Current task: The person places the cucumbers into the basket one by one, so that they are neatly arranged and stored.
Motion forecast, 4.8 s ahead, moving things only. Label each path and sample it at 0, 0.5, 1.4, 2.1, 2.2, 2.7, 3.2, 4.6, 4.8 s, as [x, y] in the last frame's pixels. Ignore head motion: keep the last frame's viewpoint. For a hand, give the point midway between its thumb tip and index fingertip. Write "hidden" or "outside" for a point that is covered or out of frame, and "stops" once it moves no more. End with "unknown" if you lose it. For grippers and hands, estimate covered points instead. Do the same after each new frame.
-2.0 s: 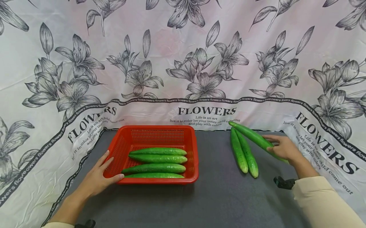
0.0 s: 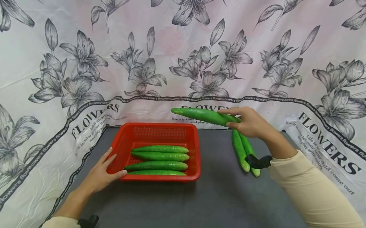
green cucumber: [206, 116] [184, 113] [160, 118] [155, 126] [155, 127] [155, 132] [159, 140] [162, 142] [162, 142]
right hand: [224, 119] [204, 115] [177, 120] [170, 127] [169, 128] [167, 133] [170, 138] [165, 138] [164, 137]

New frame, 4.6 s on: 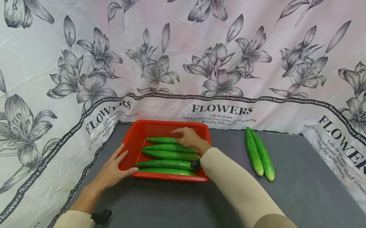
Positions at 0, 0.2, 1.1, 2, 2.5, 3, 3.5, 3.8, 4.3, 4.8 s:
right hand: [177, 137] [175, 136] [185, 125] [221, 124] [237, 126] [256, 130] [265, 136] [266, 139] [269, 145] [267, 149]

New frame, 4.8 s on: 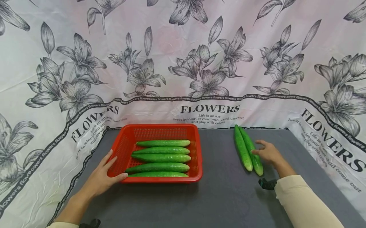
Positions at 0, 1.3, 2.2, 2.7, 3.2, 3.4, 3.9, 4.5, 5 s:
green cucumber: [252, 150] [256, 148] [250, 139] [239, 134] [229, 130] [225, 129] [214, 124] [188, 123] [169, 125]
right hand: [255, 145] [259, 148] [260, 141] [254, 138] [247, 134] [244, 132] [232, 126] [208, 124] [189, 125]

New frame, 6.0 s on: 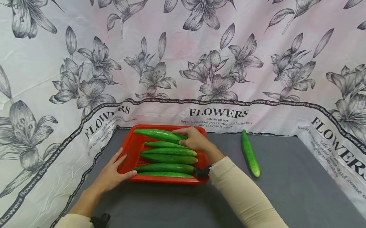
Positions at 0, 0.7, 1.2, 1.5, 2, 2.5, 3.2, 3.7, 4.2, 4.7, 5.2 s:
green cucumber: [163, 136] [161, 146] [163, 155] [164, 157] stops
right hand: [178, 137] [173, 146] [172, 154] [172, 156] [171, 155] [172, 147] [189, 135] [211, 132] [232, 130] [243, 132] [248, 136]

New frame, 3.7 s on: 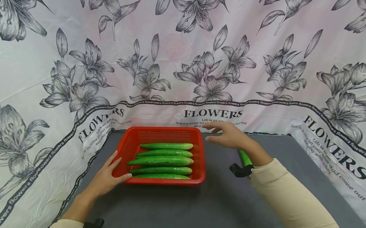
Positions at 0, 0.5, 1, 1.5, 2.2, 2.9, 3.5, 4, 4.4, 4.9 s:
green cucumber: [245, 156] [245, 156] [245, 156] [245, 156] [245, 156] [243, 152] [243, 152] [246, 152] [242, 148] [239, 142]
right hand: [206, 132] [226, 130] [237, 132] [243, 136] [247, 144] [247, 150] [247, 151] [249, 152] [249, 149] [247, 144]

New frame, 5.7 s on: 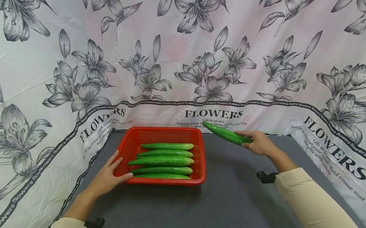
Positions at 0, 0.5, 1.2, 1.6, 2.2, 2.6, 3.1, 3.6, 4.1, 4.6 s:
green cucumber: [229, 135] [220, 131] [201, 124] [185, 124] [170, 128] [163, 133] [161, 141] [161, 149] [162, 151] hidden
right hand: [241, 138] [234, 134] [215, 127] [199, 126] [184, 130] [176, 135] [171, 141] [170, 147] [171, 150] unknown

